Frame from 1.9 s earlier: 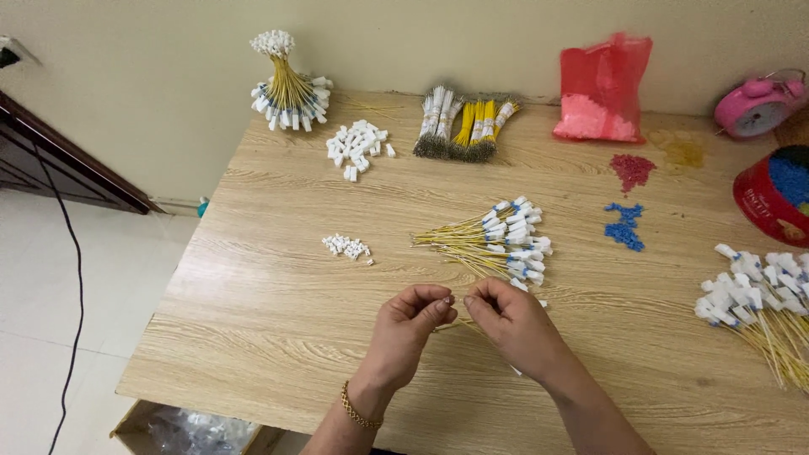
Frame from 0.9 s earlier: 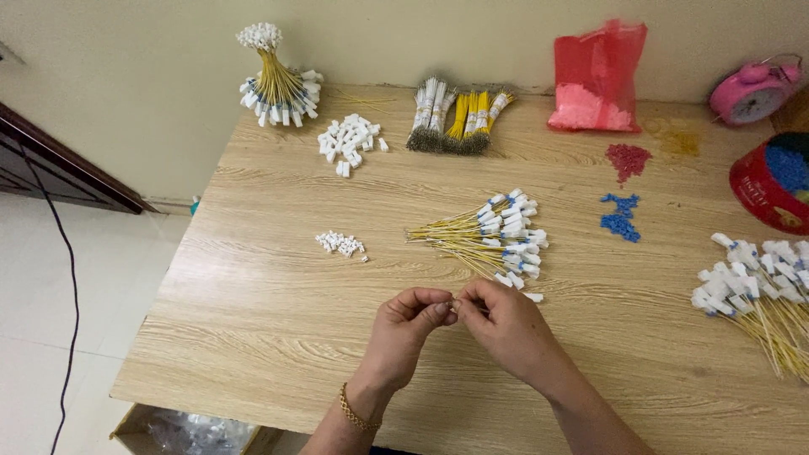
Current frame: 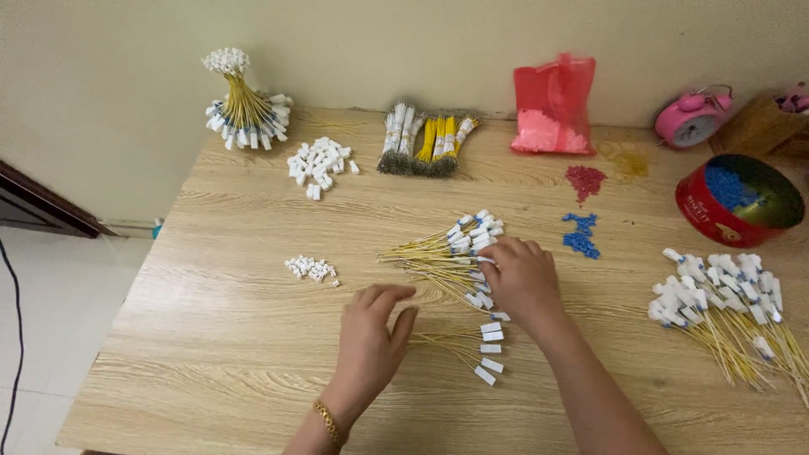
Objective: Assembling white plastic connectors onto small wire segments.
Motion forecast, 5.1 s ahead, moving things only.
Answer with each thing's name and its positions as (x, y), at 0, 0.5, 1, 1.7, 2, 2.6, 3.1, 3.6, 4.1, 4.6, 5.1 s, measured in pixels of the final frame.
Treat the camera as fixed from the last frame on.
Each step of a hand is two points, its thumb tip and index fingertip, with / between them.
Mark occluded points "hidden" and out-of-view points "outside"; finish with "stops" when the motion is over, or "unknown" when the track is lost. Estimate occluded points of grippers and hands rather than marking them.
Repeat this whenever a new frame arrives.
yellow wire with white and blue plug: hidden (490, 292) (425, 312) (430, 317) (426, 319) (435, 305) (438, 313) (434, 315) stops
left hand: (413, 314)/(412, 298) (445, 301)/(443, 297) (420, 316)/(417, 311) (417, 320)/(419, 318) (412, 321)/(407, 321) (336, 279)/(332, 276) (411, 318)/(419, 314) (411, 314)/(425, 310) (416, 320)/(429, 315) (422, 323)/(433, 317) (420, 326)/(426, 321)
right hand: (481, 265)/(483, 255) (519, 295)/(515, 280) (428, 319)/(430, 308) (440, 324)/(438, 319) (434, 325)/(435, 320) (442, 313)/(441, 313) (444, 316)/(444, 321) (443, 319)/(441, 322) stops

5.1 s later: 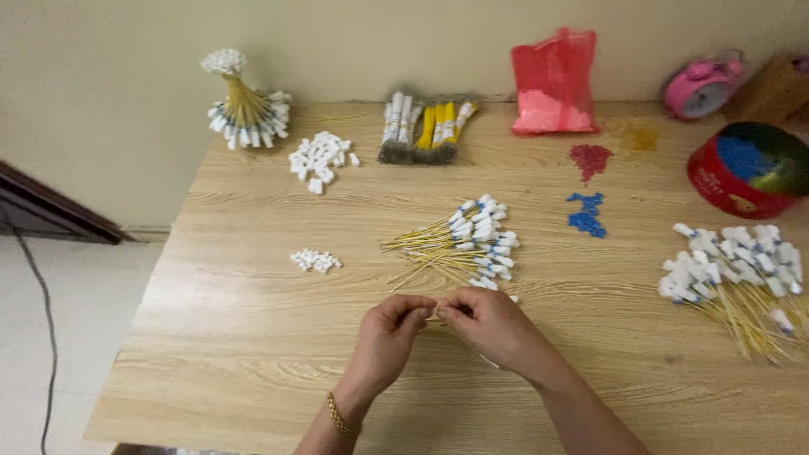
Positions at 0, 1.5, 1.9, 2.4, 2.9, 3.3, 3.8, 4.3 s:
yellow wire with white and blue plug: hidden (492, 271) (485, 302) (480, 289) (448, 294) (447, 296) (441, 292) (448, 286)
left hand: (425, 312)/(431, 307) (480, 282)/(480, 278) (484, 310)/(488, 304) (428, 299)/(431, 302) (423, 296)/(435, 288) (430, 300)/(440, 294) (420, 292)/(426, 293) (341, 262)/(345, 259)
right hand: (446, 308)/(448, 309) (528, 288)/(524, 269) (510, 315)/(501, 290) (526, 284)/(529, 254) (457, 301)/(459, 299) (457, 303)/(453, 302) (450, 302)/(449, 296) (456, 294)/(458, 296)

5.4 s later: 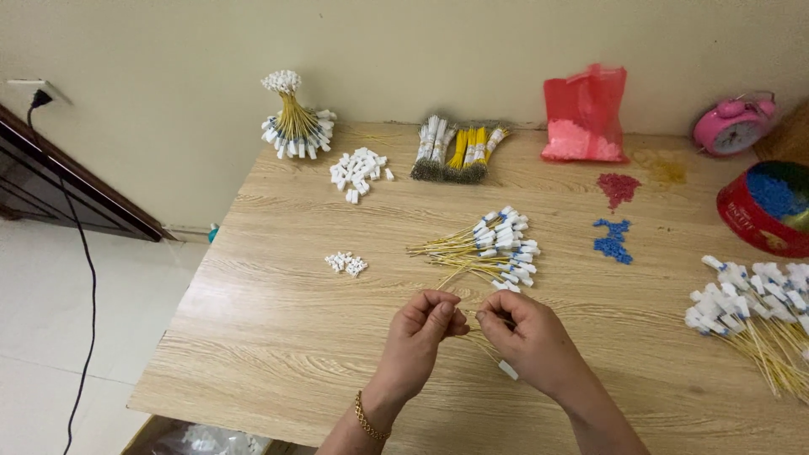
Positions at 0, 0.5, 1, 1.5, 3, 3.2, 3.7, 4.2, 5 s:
yellow wire with white and blue plug: (474, 313) (475, 316) (474, 319) (476, 320) (476, 321) (476, 321) (483, 328) stops
left hand: (447, 305)/(457, 303) (451, 317)/(462, 310) (453, 320)/(461, 313) (456, 321)/(464, 316) (457, 323)/(465, 319) (456, 323)/(463, 317) (433, 315)/(436, 305) (454, 271)/(445, 249) (443, 301)/(445, 306)
right hand: (482, 319)/(482, 322) (480, 320)/(485, 324) (481, 324)/(484, 329) (480, 326)/(485, 328) (475, 325)/(482, 327) (473, 322)/(480, 327) (487, 261)/(483, 256) (487, 262)/(491, 254) (527, 304)/(529, 277)

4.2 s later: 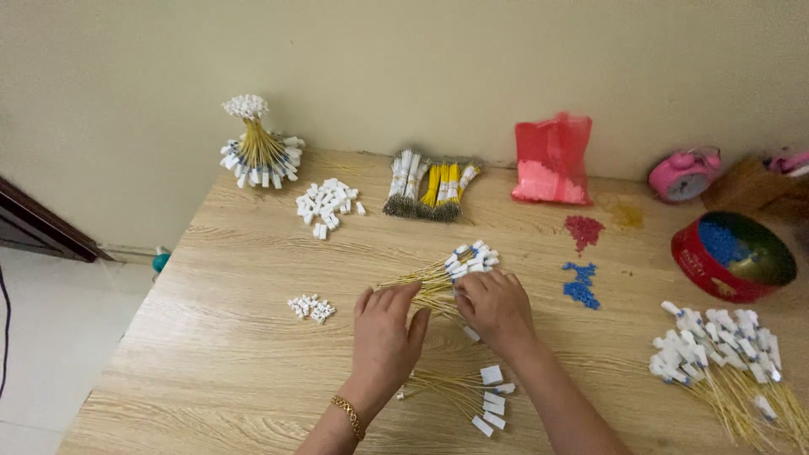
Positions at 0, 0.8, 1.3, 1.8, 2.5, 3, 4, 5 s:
yellow wire with white and blue plug: hidden (462, 341) (439, 352) (441, 353) (435, 348) (438, 348) (449, 355) (454, 373)
left hand: (424, 310)/(415, 285) (411, 347)/(413, 350) (414, 351)/(430, 348) (424, 359)/(433, 358) (383, 332)/(380, 319) (329, 305)/(324, 304) (423, 352)/(433, 344) (399, 365)/(402, 352)
right hand: (458, 297)/(462, 289) (500, 356)/(503, 329) (449, 360)/(451, 354) (451, 362)/(448, 361) (444, 362)/(444, 356) (443, 358)/(445, 357) (453, 362)/(455, 367) (486, 332)/(490, 328)

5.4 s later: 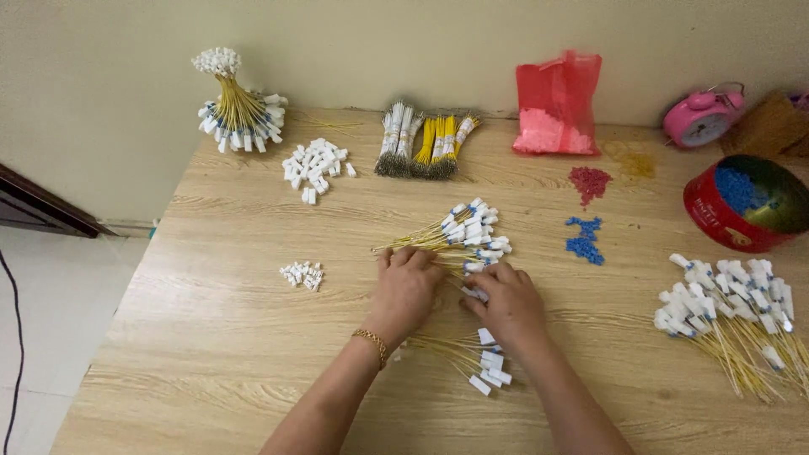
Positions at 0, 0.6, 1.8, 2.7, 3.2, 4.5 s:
yellow wire with white and blue plug: (453, 281) (470, 298) (442, 322) (431, 328) (438, 318) (447, 335)
left hand: (432, 281)/(440, 269) (461, 300)/(466, 288) (421, 327)/(431, 324) (417, 327)/(421, 330) (329, 277)/(318, 262) (419, 332)/(432, 322)
right hand: (464, 302)/(469, 282) (478, 309)/(482, 293) (454, 330)/(457, 327) (443, 334)/(448, 331) (443, 323)/(448, 325) (454, 340)/(456, 344)

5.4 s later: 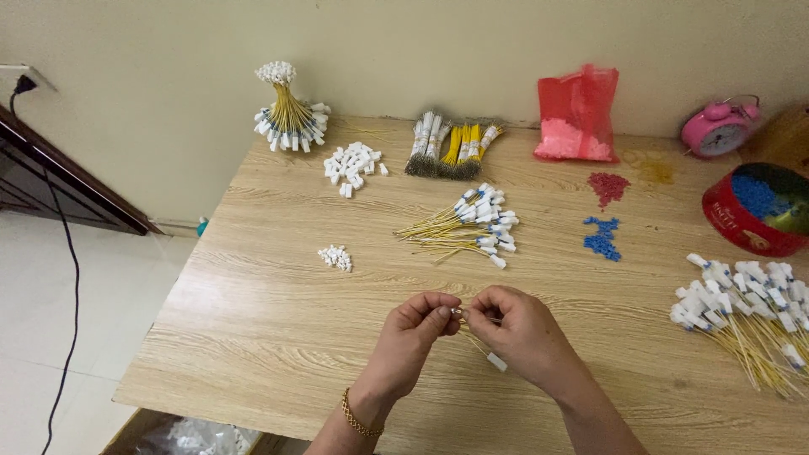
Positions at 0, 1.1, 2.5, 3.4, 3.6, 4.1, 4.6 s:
yellow wire with white and blue plug: hidden (486, 259) (452, 296) (451, 300) (454, 299) (449, 297) (463, 298)
left hand: (446, 309)/(458, 305) (473, 277)/(468, 248) (445, 294)/(450, 298) (439, 298)/(443, 299) (436, 296)/(441, 295) (352, 276)/(343, 273) (345, 271)/(343, 271)
right hand: (468, 315)/(474, 321) (508, 274)/(515, 263) (460, 305)/(461, 295) (463, 307)/(463, 304) (464, 308)/(464, 303) (456, 302)/(457, 305) (471, 300)/(470, 309)

